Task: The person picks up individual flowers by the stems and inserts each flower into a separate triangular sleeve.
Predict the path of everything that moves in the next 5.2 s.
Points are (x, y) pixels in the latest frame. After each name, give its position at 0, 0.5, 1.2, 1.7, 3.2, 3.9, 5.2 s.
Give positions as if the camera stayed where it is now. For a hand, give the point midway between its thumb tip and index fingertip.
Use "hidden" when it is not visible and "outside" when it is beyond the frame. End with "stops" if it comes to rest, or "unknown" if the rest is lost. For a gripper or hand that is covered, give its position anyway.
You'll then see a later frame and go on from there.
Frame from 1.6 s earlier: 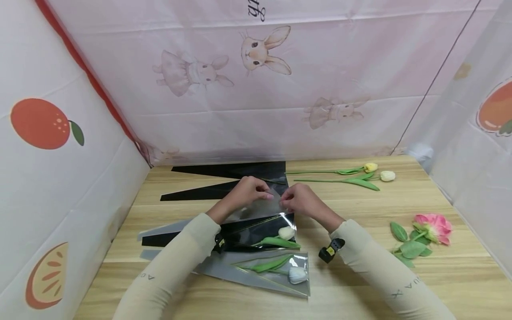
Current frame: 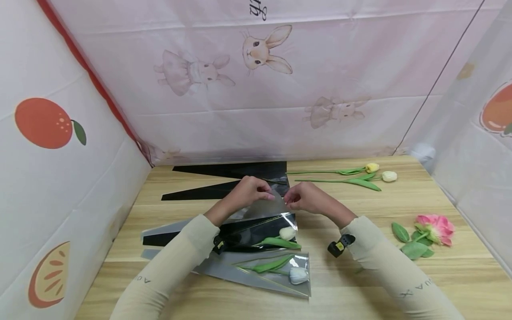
grey translucent triangular sleeve: (258, 209) (257, 210) (256, 209) (256, 207) (262, 205) (269, 193) (276, 190)
left hand: (271, 199) (273, 198) (278, 193) (276, 191) (262, 199) (265, 189) (269, 186)
right hand: (282, 205) (277, 206) (276, 201) (275, 195) (277, 200) (280, 193) (296, 189)

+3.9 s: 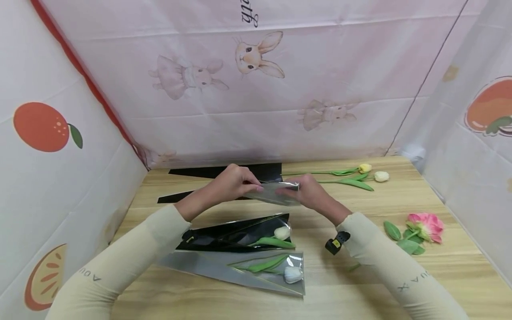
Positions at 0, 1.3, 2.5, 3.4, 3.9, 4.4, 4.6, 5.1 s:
cream white tulip: (344, 181) (344, 181) (344, 181) (342, 182) (342, 181) (354, 168) (358, 157) (362, 141)
right hand: (273, 193) (290, 189) (334, 174) (328, 180) (331, 180) (341, 168) (343, 158) (343, 149)

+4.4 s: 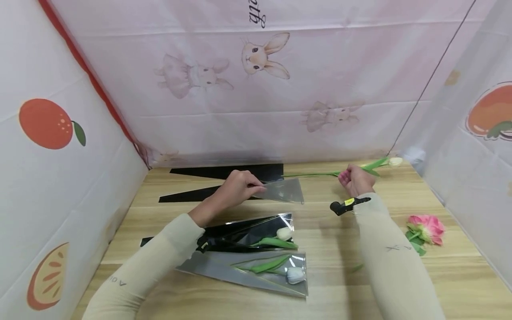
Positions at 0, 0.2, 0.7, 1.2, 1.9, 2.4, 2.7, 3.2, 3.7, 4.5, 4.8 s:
grey translucent triangular sleeve: (270, 191) (267, 190) (264, 186) (266, 186) (266, 184) (266, 186) (261, 191) stops
cream white tulip: (358, 170) (363, 159) (368, 142) (365, 145) (346, 146) (330, 158) (320, 165) (308, 174) (300, 178) (305, 175) (303, 180)
right hand: (344, 169) (345, 159) (346, 151) (339, 156) (316, 159) (303, 170) (295, 170) (282, 170) (273, 171) (291, 187) (308, 183)

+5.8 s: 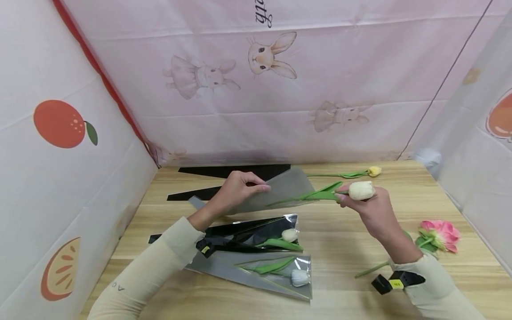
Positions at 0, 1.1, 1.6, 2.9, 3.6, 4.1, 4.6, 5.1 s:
cream white tulip: (313, 195) (298, 189) (288, 191) (276, 197) (276, 196) (279, 197) (276, 201) (273, 203)
right hand: (333, 196) (316, 182) (304, 180) (293, 194) (318, 176) (333, 156) unknown

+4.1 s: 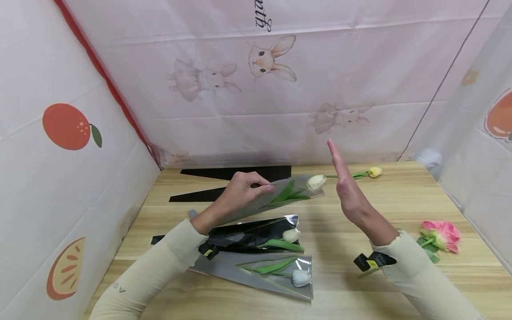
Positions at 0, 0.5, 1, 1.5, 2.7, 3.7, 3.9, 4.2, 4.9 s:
grey translucent triangular sleeve: (262, 201) (262, 202) (260, 203) (259, 203) (251, 208) (252, 216) stops
cream white tulip: (279, 197) (277, 201) (274, 203) (272, 203) (258, 209) (260, 218) stops
black triangular sleeve: (214, 194) (214, 194) (214, 194) (214, 194) (214, 194) (214, 194) (214, 194) (214, 194) (250, 190)
left hand: (270, 190) (272, 192) (273, 191) (274, 192) (262, 195) (266, 202) (266, 200) (266, 192) (252, 188)

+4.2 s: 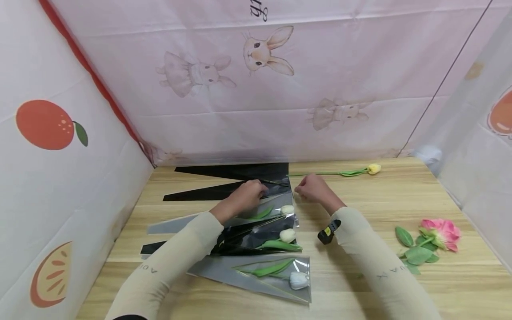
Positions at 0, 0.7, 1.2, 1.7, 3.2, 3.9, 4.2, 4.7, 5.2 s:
black triangular sleeve: (224, 191) (245, 191) (243, 190) (243, 189) (249, 194) stops
left hand: (262, 191) (248, 187) (243, 192) (243, 192) (259, 178) (266, 179) stops
right hand: (293, 192) (291, 192) (286, 193) (283, 194) (283, 192) (278, 194) (282, 190) (289, 174) (287, 176)

